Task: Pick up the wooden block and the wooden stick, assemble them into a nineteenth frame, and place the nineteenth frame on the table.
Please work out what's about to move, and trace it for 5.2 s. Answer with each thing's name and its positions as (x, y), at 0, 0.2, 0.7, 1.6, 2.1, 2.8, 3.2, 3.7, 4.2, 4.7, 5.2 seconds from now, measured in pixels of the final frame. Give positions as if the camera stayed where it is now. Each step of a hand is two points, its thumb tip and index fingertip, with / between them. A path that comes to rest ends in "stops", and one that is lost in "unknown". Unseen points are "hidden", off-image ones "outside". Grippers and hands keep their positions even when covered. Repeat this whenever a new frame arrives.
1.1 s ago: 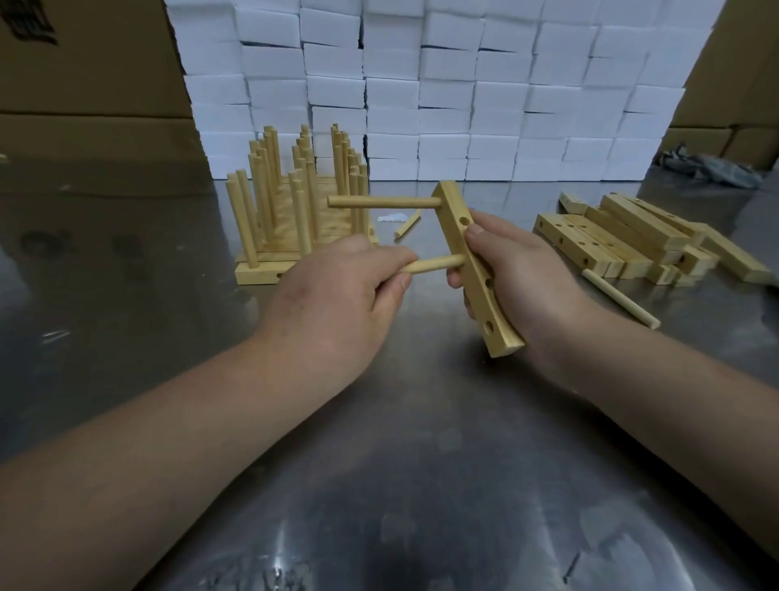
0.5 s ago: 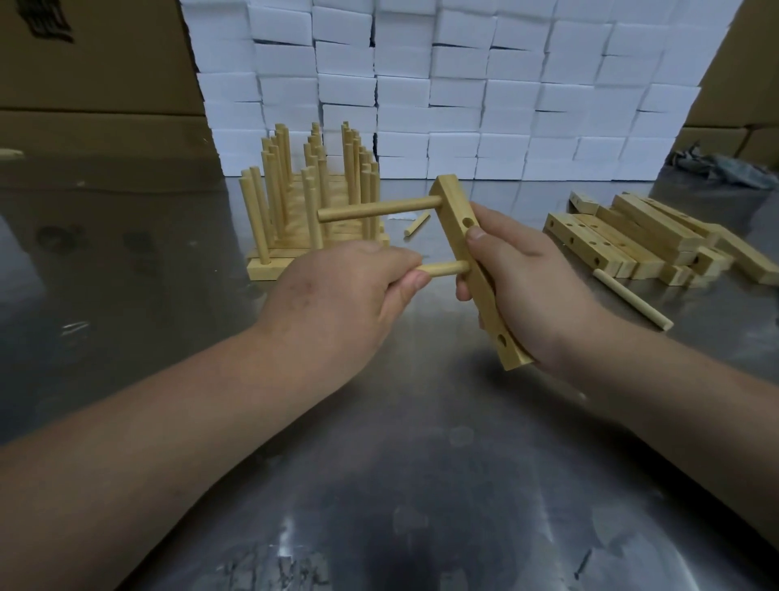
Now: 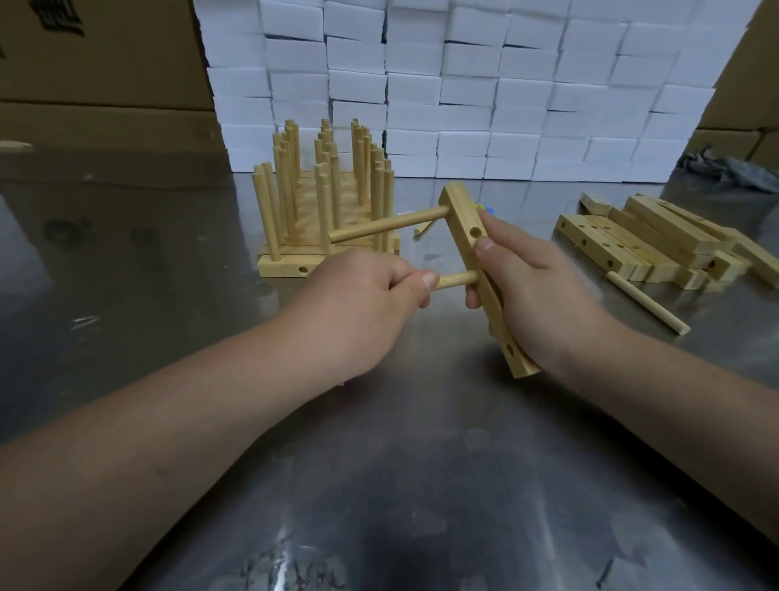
wooden block with holes and a peg: (487, 280) (491, 264) (557, 243) (551, 230) (522, 233) (498, 238) (502, 237) (505, 237) (496, 244) (482, 249) (481, 252)
wooden stick: (428, 284) (424, 262) (513, 199) (510, 185) (469, 193) (429, 221) (434, 219) (436, 215) (426, 227) (413, 244) (410, 247)
wooden stick: (424, 229) (424, 229) (424, 229) (449, 259) (466, 279) (455, 298) (456, 302) (460, 299) (472, 306) (469, 317) (462, 322)
left hand: (430, 264)/(426, 304) (437, 236)/(431, 252) (461, 296)/(453, 306) (460, 243)/(457, 241) (465, 269)/(484, 277) (473, 296)/(487, 286) (473, 304)/(490, 260) (465, 298)/(474, 296) (486, 310)/(473, 299) (481, 306)/(497, 285) (469, 298)/(464, 345)
right hand: (469, 229)/(447, 230) (482, 217)/(464, 196) (561, 225)/(540, 222) (559, 215)/(545, 202) (527, 211)/(501, 201) (497, 221)/(473, 210) (501, 219)/(479, 197) (498, 219)/(473, 230) (487, 219)/(471, 237) (476, 229)/(464, 256) (471, 232)/(462, 262)

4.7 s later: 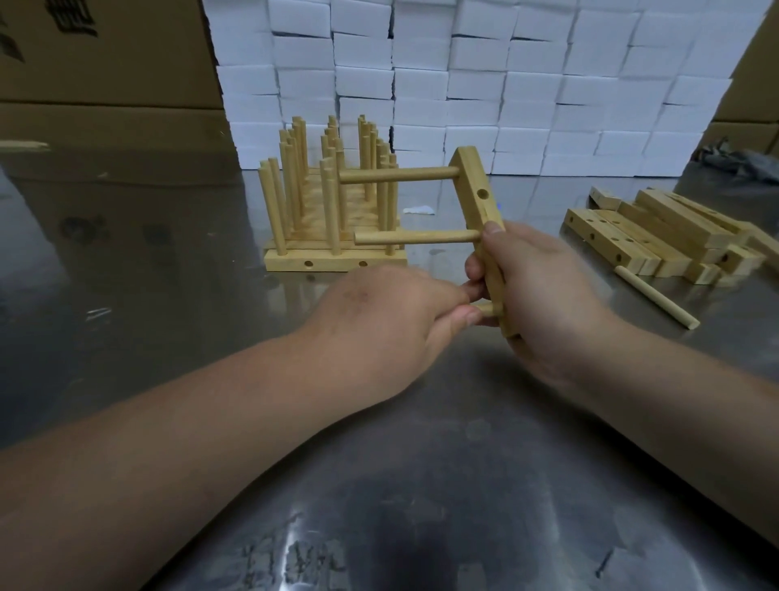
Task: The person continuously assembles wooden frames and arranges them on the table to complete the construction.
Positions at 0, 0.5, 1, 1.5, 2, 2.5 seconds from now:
wooden block with holes and a peg: (486, 241) (485, 244) (489, 250) (478, 228) (389, 256) (341, 279)
wooden stick: (416, 236) (414, 240) (415, 230) (462, 148) (399, 179) (343, 225)
wooden stick: (472, 310) (465, 314) (436, 309) (384, 189) (314, 180) (274, 224)
left hand: (483, 298)/(501, 278) (472, 290)/(467, 337) (449, 244)/(450, 276) (310, 147)/(374, 202) (338, 262)/(325, 243) (300, 280)/(276, 264)
right hand: (480, 222)/(467, 248) (475, 225)/(465, 255) (474, 223)/(460, 244) (474, 218)/(461, 222) (460, 243)/(454, 252) (444, 266)/(447, 254)

